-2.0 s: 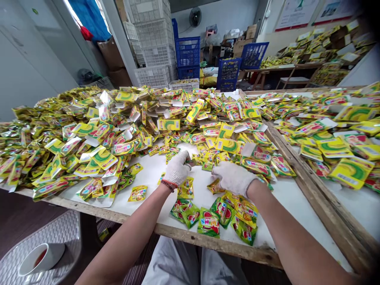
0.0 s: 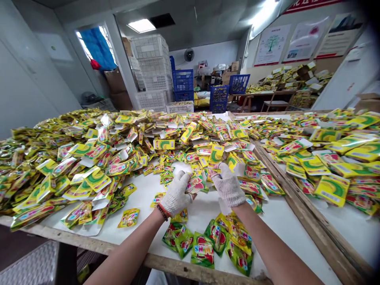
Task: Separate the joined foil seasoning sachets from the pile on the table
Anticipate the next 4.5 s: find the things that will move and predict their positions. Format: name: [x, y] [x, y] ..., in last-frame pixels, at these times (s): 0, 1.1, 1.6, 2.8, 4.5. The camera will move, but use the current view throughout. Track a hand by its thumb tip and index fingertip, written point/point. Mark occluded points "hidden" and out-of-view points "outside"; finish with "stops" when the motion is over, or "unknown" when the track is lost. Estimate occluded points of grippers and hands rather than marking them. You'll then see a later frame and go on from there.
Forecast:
left hand: [195, 193]/[194, 179] [193, 193]/[195, 175] [195, 194]/[196, 176] [184, 189]/[184, 185] [216, 157]/[216, 152]
right hand: [211, 170]/[213, 169] [210, 176]/[208, 169] [210, 178]/[206, 181] unknown

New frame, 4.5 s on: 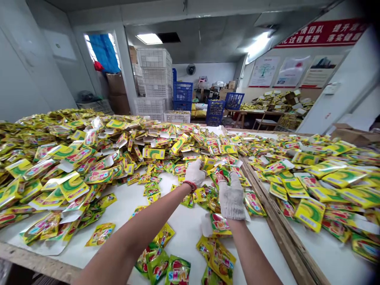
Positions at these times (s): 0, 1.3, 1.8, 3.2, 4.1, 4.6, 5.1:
left hand: [203, 172]/[203, 167] [180, 216]/[183, 195] [184, 213]/[183, 190] [171, 190]/[167, 196] [194, 175]/[196, 172] [181, 209]/[181, 192] [188, 212]/[186, 202]

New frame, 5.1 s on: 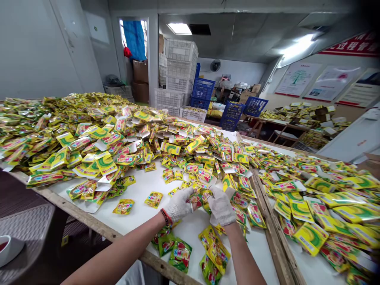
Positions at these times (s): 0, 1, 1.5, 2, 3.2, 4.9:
yellow printed carton: [195, 201] [191, 197] [191, 197] [193, 200] [193, 198] [191, 194]
left hand: [197, 207]/[196, 198] [188, 205]/[191, 191] [188, 205]/[192, 192] [187, 207]/[195, 194] [187, 204]/[195, 190] [192, 192]/[188, 186]
right hand: [206, 194]/[204, 190] [212, 187]/[211, 188] [199, 196]/[201, 190] [200, 197]/[200, 193] unknown

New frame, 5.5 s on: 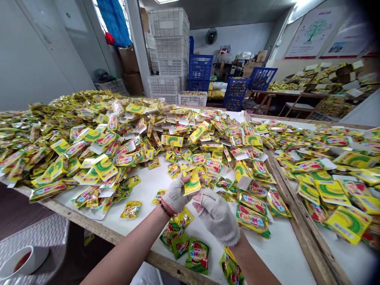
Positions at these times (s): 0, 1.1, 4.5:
yellow printed carton: [192, 184] [187, 207] hidden
left hand: [193, 175]/[198, 173] [195, 182]/[206, 193] [171, 161]/[161, 150]
right hand: [199, 200]/[193, 199] [205, 204]/[193, 198] [248, 182]/[247, 172]

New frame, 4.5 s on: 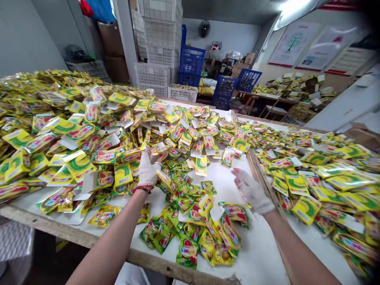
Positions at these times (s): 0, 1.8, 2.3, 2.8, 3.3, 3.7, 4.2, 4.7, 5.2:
yellow carton with green swirl: hidden outside [140, 277] outside [132, 209] [132, 209] [132, 209] [129, 218] [153, 251]
green foil sachet: hidden hidden hidden [200, 214] [209, 205] [202, 211] [201, 217] [202, 213] [200, 216]
left hand: [160, 159]/[150, 147] [151, 215]/[158, 197] outside/[137, 269] outside [190, 211]/[191, 205] [194, 208]/[192, 210] [180, 217]/[176, 211] [126, 227]/[121, 214] [153, 274]/[145, 256]
right hand: [234, 179]/[233, 170] [187, 222]/[195, 191] [190, 249]/[193, 242] [200, 213]/[201, 214] [209, 205]/[208, 204] [203, 211]/[204, 211] [200, 213]/[199, 208] [201, 209]/[200, 205] [199, 214]/[198, 209]

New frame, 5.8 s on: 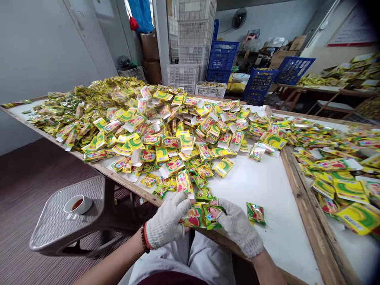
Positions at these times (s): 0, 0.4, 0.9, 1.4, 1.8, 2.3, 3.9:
yellow carton with green swirl: [192, 216] [200, 213] [204, 210] [289, 192] hidden hidden hidden
green and red foil sachet: [256, 213] [256, 213] [256, 213] [256, 213] [256, 213] [250, 210] [269, 194]
yellow foil sachet: [230, 220] [230, 220] [230, 220] [230, 220] [239, 223] [230, 201] [259, 189]
left hand: [188, 223]/[195, 203] [195, 221]/[201, 200] [196, 218]/[206, 200] [209, 212]/[210, 201] [237, 226]/[234, 212] [229, 196]/[226, 191] unknown
right hand: [211, 207]/[209, 205] [212, 205]/[209, 200] [215, 212]/[208, 210] [309, 210]/[294, 209] [275, 210]/[275, 206] [252, 209]/[248, 208] [267, 190]/[262, 187]

